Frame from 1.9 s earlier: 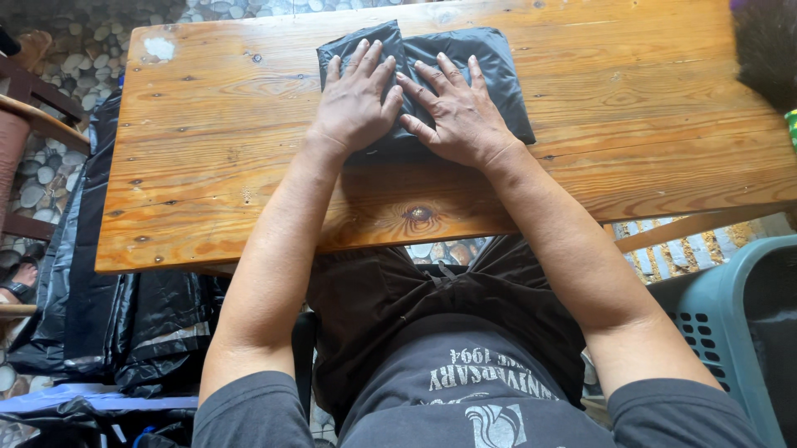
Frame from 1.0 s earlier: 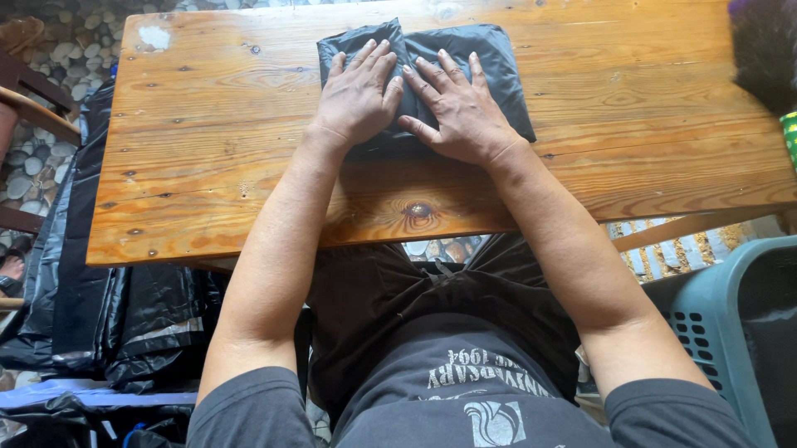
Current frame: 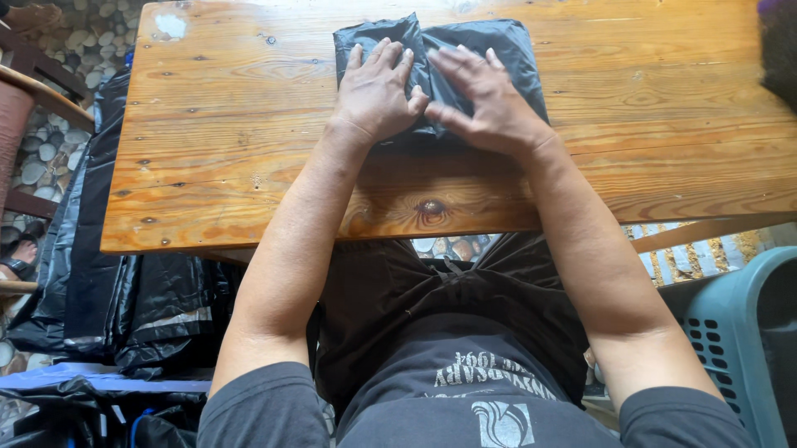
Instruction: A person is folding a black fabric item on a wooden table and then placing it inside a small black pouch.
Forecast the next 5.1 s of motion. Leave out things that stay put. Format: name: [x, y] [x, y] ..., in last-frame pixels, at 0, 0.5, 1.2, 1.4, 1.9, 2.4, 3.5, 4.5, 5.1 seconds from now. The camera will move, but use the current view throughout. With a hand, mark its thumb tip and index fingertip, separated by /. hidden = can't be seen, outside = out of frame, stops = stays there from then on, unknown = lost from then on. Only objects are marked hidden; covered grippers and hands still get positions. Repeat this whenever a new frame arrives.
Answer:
folded black fabric item: [441, 82] [448, 84] [401, 92] [388, 96] [390, 101] [417, 93] [489, 76] [465, 120] [459, 116]
left hand: [426, 98]/[412, 54] [444, 106]/[415, 60] [429, 115]/[424, 62] [378, 82]/[390, 76] [369, 40]/[346, 48] [395, 38]/[366, 22] [473, 104]/[430, 69] [467, 122]/[434, 46] [424, 74]/[426, 84]
right hand: [435, 114]/[432, 60] [515, 93]/[560, 71] [423, 112]/[446, 41] [416, 125]/[415, 48] [419, 150]/[365, 99] [432, 76]/[435, 64] [504, 84]/outside [497, 66]/[524, 86] [459, 65]/[478, 59]

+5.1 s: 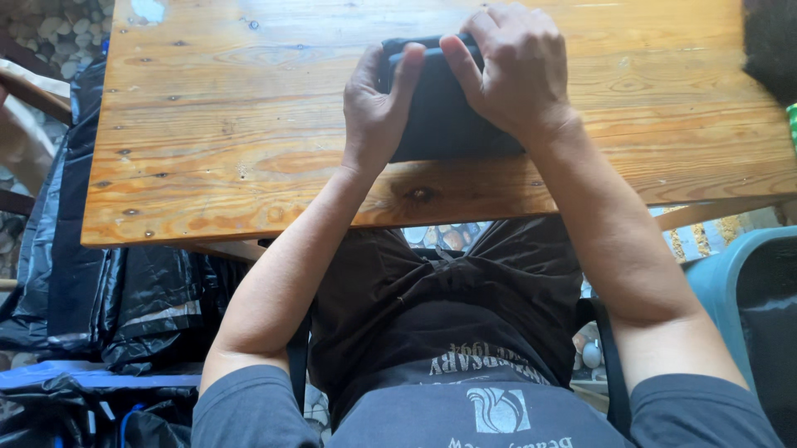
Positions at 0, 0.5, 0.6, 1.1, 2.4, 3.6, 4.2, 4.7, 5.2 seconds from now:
folded black fabric item: [448, 102] [444, 104] [443, 104] [449, 102] [440, 79] [461, 79] [479, 62] [454, 104] [457, 104]
left hand: [413, 59]/[414, 69] [403, 36]/[414, 67] [400, 36]/[417, 66] [432, 72]/[402, 39] [396, 45]/[399, 55] [417, 64]/[409, 48] [441, 87]/[432, 67] [412, 69]/[383, 28] [418, 76]/[400, 40]
right hand: [447, 50]/[467, 44] [449, 34]/[480, 68] [441, 31]/[472, 69] [427, 42]/[442, 66] outside/[511, 29] [453, 15]/[470, 42] [488, 4]/[491, 21] [403, 40]/[432, 76] [411, 45]/[428, 71]

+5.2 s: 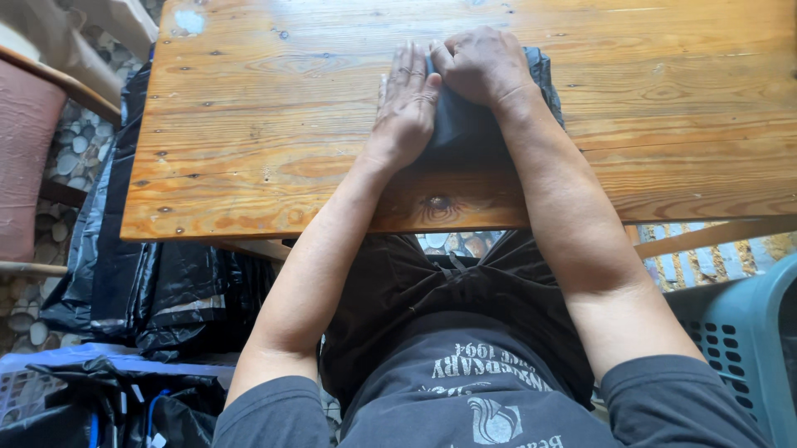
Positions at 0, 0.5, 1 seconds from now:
folded black fabric item: [479, 109] [464, 106] [459, 101]
left hand: [440, 82]/[423, 46] [407, 59]/[412, 57] [402, 57]/[405, 53]
right hand: [434, 51]/[451, 76] [433, 33]/[441, 35] [420, 40]/[433, 50]

